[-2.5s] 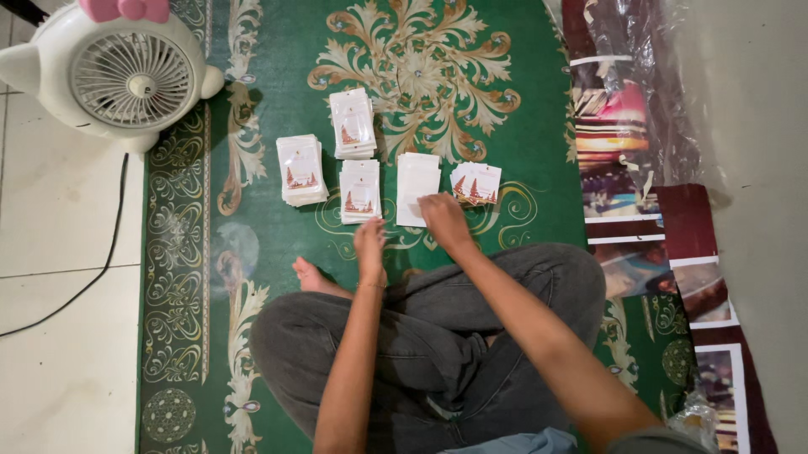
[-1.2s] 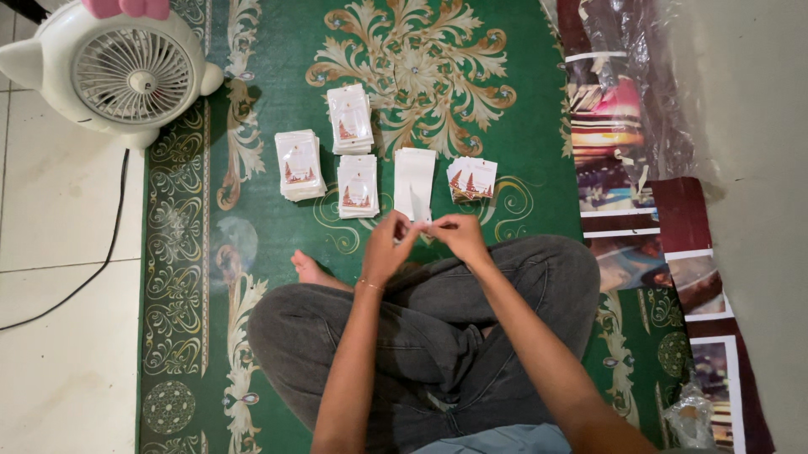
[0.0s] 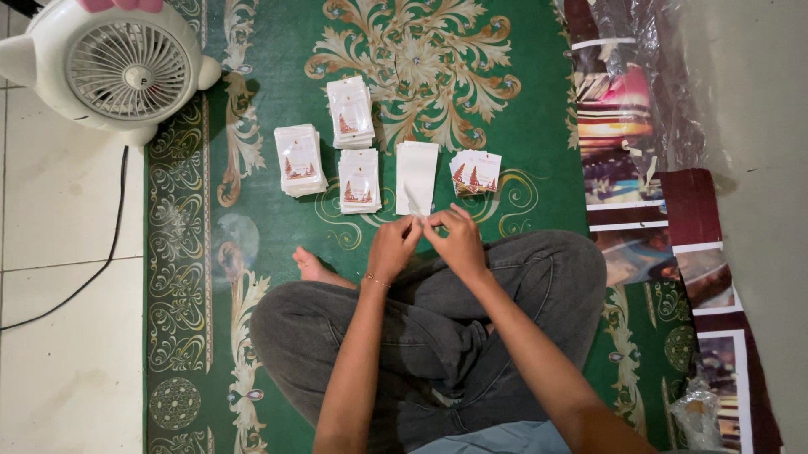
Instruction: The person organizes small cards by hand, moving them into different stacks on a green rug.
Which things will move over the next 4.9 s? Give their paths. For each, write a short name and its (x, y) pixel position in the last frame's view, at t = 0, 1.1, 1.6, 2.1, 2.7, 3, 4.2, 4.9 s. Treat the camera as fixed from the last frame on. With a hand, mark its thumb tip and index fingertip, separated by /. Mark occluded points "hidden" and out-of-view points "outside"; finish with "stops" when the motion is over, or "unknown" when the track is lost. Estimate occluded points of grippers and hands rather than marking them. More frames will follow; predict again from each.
white plastic card sleeve: (422, 221) (422, 207) (418, 234) (419, 235) (417, 231) (417, 226) (422, 238) (416, 227)
card with red tree print: (478, 172) (478, 172) (478, 172) (478, 172) (478, 172) (477, 171) (453, 209) (458, 221)
left hand: (419, 223)/(414, 238) (395, 211)/(364, 190) (420, 262)/(430, 213) (433, 265)/(434, 209) (432, 252)/(425, 216) (432, 248)/(424, 212) (438, 246)/(426, 213) (441, 258)/(427, 206)
right hand: (424, 224)/(430, 230) (436, 221)/(437, 209) (430, 245)/(428, 234) (430, 248)/(428, 238) (468, 186)/(469, 185) (485, 168)/(503, 158) (450, 229)/(447, 209) (457, 241)/(451, 204)

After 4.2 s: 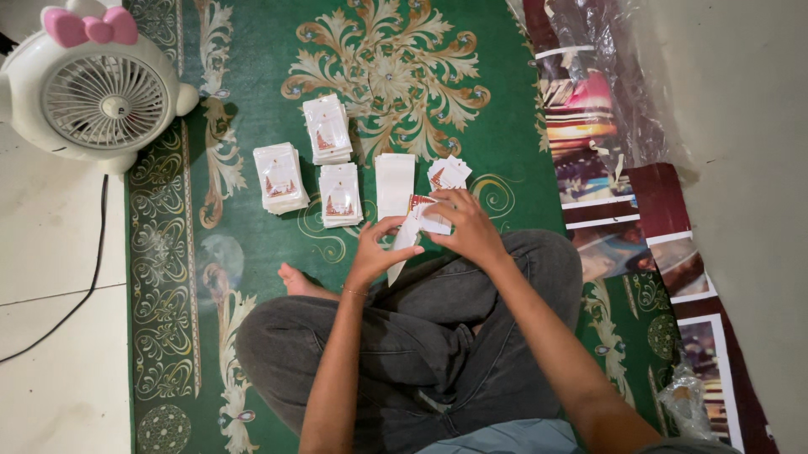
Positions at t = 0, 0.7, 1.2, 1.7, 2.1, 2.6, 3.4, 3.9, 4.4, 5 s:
white plastic card sleeve: (403, 245) (394, 234) (399, 241) (398, 241) (406, 243) (408, 247) (397, 243) (342, 193) stops
card with red tree print: (431, 214) (435, 226) (431, 237) (425, 234) (416, 242) (412, 247) (399, 243) (342, 193) stops
left hand: (421, 252)/(407, 221) (422, 263)/(405, 213) (422, 265)/(413, 222) (422, 268)/(412, 218) (426, 271)/(417, 223) (430, 277)/(421, 221) (384, 222)/(377, 204) (312, 224)/(302, 220) (321, 223)/(307, 217) (369, 224)/(371, 219)
right hand: (430, 235)/(426, 216) (437, 246)/(429, 210) (433, 255)/(423, 231) (436, 232)/(442, 192) (432, 239)/(433, 230) (426, 249)/(422, 236) (423, 249)/(423, 243) (360, 200)/(366, 201) (398, 191)/(399, 180) (401, 187)/(404, 168)

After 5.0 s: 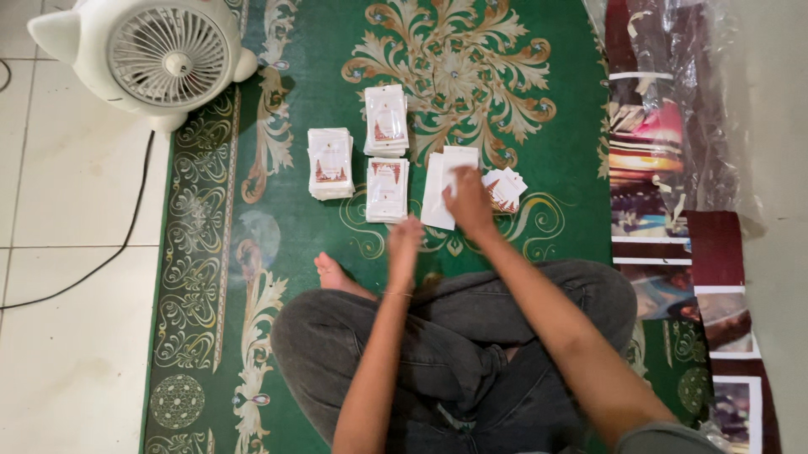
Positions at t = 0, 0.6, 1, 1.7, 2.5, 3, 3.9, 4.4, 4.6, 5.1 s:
white plastic card sleeve: (439, 190) (440, 189) (442, 191) (442, 200) (440, 204) (453, 230) (451, 220) (436, 231) (438, 232) (445, 234)
stack of white sleeves: (458, 180) (440, 188) (447, 190) stops
left hand: (412, 224)/(414, 218) (443, 223)/(421, 214) (435, 231)/(418, 217) (430, 232)/(422, 216) (429, 229)/(425, 215) (435, 216)/(428, 211) (450, 241)/(447, 243) (443, 243)/(434, 254) (441, 245)/(433, 257) (436, 231)/(420, 215)
right hand: (448, 190)/(454, 171) (424, 176)/(453, 146) (440, 198)/(452, 172) (439, 236)/(441, 217) (448, 223)/(446, 221) (471, 250)/(477, 236) (443, 249)/(447, 241) (448, 246)/(455, 246) (459, 242)/(466, 248) (464, 239)/(461, 229)

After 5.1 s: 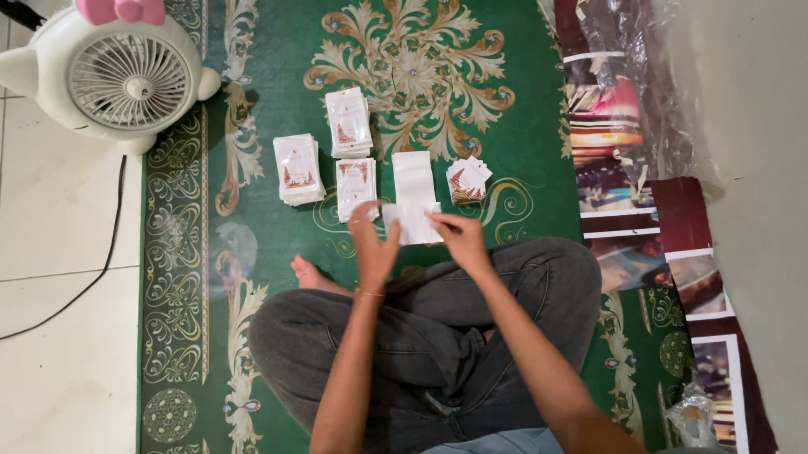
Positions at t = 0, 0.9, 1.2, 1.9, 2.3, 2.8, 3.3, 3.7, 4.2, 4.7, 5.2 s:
white plastic card sleeve: (412, 223) (417, 240) (419, 241) (419, 241) (416, 239) (417, 235) (418, 242) (420, 245) (417, 239) (415, 241) (417, 246)
card with red tree print: hidden hidden hidden (469, 178) (468, 181) (472, 167) (439, 210) (445, 223) (460, 225) (456, 238) (456, 239)
left hand: (401, 221)/(385, 207) (422, 264)/(427, 217) (432, 265)/(430, 220) (430, 261)/(428, 224) (432, 256)/(422, 220) (434, 256)/(422, 216) (441, 260)/(423, 217) (442, 267)/(429, 225) (440, 265)/(425, 218) (440, 265)/(427, 218) (438, 273)/(433, 225)
right hand: (431, 227)/(427, 218) (428, 249)/(428, 238) (428, 250)/(424, 240) (433, 245)/(431, 237) (478, 174)/(494, 167) (487, 170)/(491, 167) (449, 223)/(461, 195) (451, 242)/(438, 220) (459, 249)/(458, 208) (459, 257)/(452, 228) (458, 253)/(447, 227)

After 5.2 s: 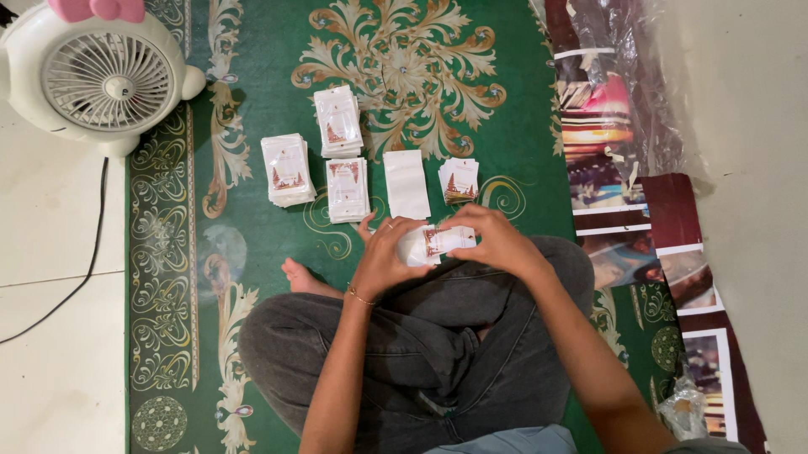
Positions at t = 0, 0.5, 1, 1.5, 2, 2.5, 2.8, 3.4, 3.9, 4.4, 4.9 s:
white plastic card sleeve: (410, 246) (409, 244) (408, 251) (410, 252) (414, 251) (422, 244) (429, 239) (386, 210) (349, 183) stops
card with red tree print: (449, 240) (445, 237) (444, 246) (438, 247) (425, 250) (419, 244) (424, 239) (381, 217) (350, 187) stops
left hand: (432, 273)/(426, 224) (431, 270)/(425, 223) (433, 276)/(431, 227) (432, 276)/(430, 226) (433, 277)/(431, 226) (402, 235)/(385, 194) (403, 246)/(394, 227) (380, 224)/(368, 224) (339, 219)/(327, 226) (343, 218)/(333, 222) (353, 222)/(343, 219)
right hand: (452, 253)/(440, 226) (446, 256)/(439, 227) (445, 263)/(435, 231) (439, 269)/(429, 226) (442, 248)/(440, 241) (446, 248)/(447, 236) (448, 241)/(452, 214) (429, 225)/(429, 222) (371, 185)/(374, 183) (396, 194)/(401, 186) (415, 216)/(415, 217)

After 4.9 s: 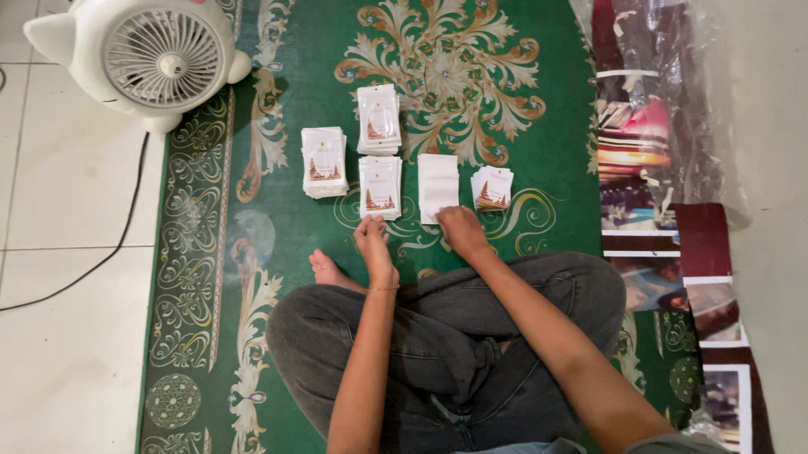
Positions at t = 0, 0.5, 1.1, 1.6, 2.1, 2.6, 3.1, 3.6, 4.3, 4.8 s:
white plastic card sleeve: (439, 194) (443, 205) (434, 241) (445, 219) (443, 212) (428, 224) (437, 225) (435, 217) (435, 224) (448, 229)
left hand: (378, 221)/(368, 218) (421, 221)/(415, 219) (425, 224)/(432, 216) (445, 237)/(441, 248) (436, 236)/(426, 251) (432, 240)/(423, 253) (424, 223)/(386, 199) (414, 221)/(395, 198) (448, 233)/(435, 226) (444, 233)/(443, 229)
right hand: (438, 221)/(438, 222) (444, 217)/(457, 215) (458, 243)/(455, 236) (439, 247)/(445, 241) (440, 236)/(448, 241) (442, 236)/(447, 236) (460, 234)/(460, 219) (480, 228)/(477, 216) (447, 239)/(454, 223) (441, 244)/(445, 229)

